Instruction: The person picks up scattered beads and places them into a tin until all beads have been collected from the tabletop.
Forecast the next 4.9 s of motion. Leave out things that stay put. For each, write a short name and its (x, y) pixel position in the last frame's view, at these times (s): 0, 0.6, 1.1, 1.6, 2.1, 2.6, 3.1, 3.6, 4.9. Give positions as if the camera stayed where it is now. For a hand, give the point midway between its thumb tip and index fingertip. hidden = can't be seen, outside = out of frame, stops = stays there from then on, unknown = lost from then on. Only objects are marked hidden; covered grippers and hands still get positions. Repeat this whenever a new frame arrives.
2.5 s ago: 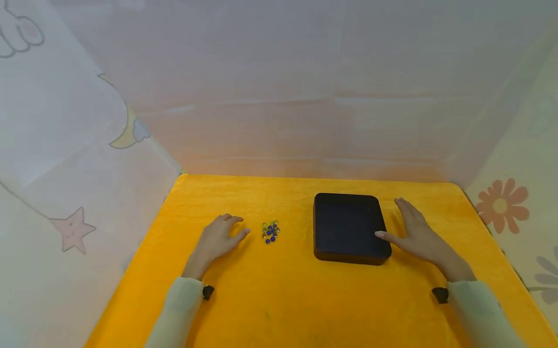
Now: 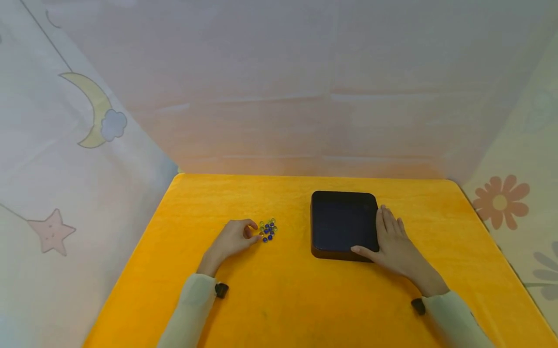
yellowish glass bead: (262, 235) (262, 235) (262, 236) (262, 236) (262, 235) (262, 234) (260, 232) (263, 229) (275, 222)
left hand: (265, 236) (266, 238) (268, 239) (268, 239) (267, 239) (267, 238) (267, 236) (270, 233) (280, 226)

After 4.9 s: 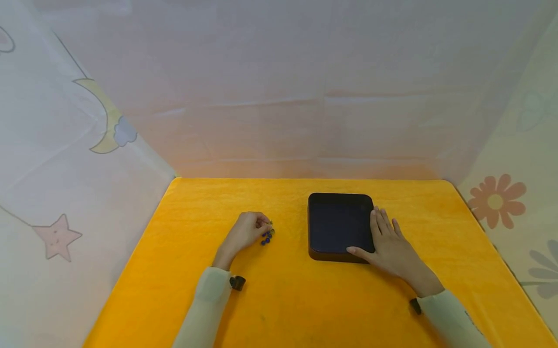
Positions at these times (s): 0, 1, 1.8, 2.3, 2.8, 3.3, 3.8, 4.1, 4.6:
yellowish glass bead: (272, 224) (289, 216) (301, 211) (310, 209) (320, 206) (330, 204) (334, 202) (338, 200) (344, 200)
left hand: (277, 227) (296, 219) (307, 212) (316, 210) (327, 208) (336, 207) (341, 204) (345, 202) (352, 202)

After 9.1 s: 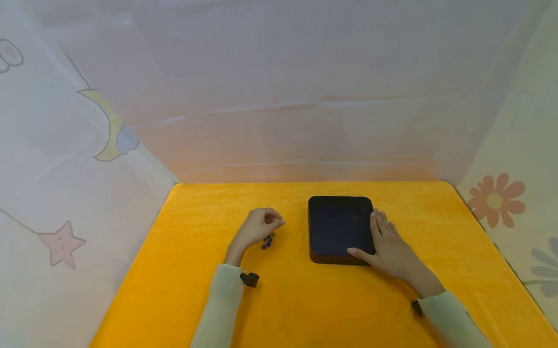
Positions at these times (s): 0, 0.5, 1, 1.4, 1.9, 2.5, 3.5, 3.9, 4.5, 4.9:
left hand: (289, 222) (273, 235) (269, 247) (270, 249) (270, 250) (270, 250) (270, 250) (270, 249) (269, 244) (272, 242)

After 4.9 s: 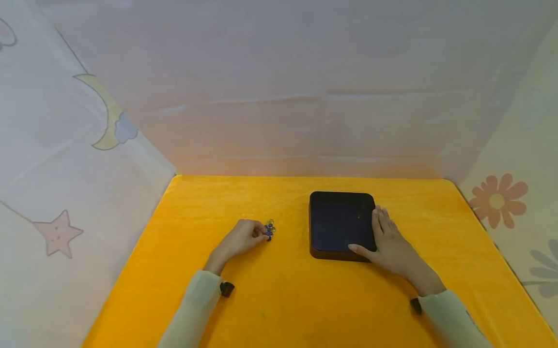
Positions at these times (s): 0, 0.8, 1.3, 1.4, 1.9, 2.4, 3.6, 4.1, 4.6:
blue glass bead: (268, 234) (281, 226) (286, 222) (288, 222) (297, 218) (305, 216) (320, 208) (327, 205) (330, 201)
left hand: (273, 238) (287, 230) (293, 226) (294, 226) (304, 222) (311, 220) (327, 211) (335, 208) (338, 204)

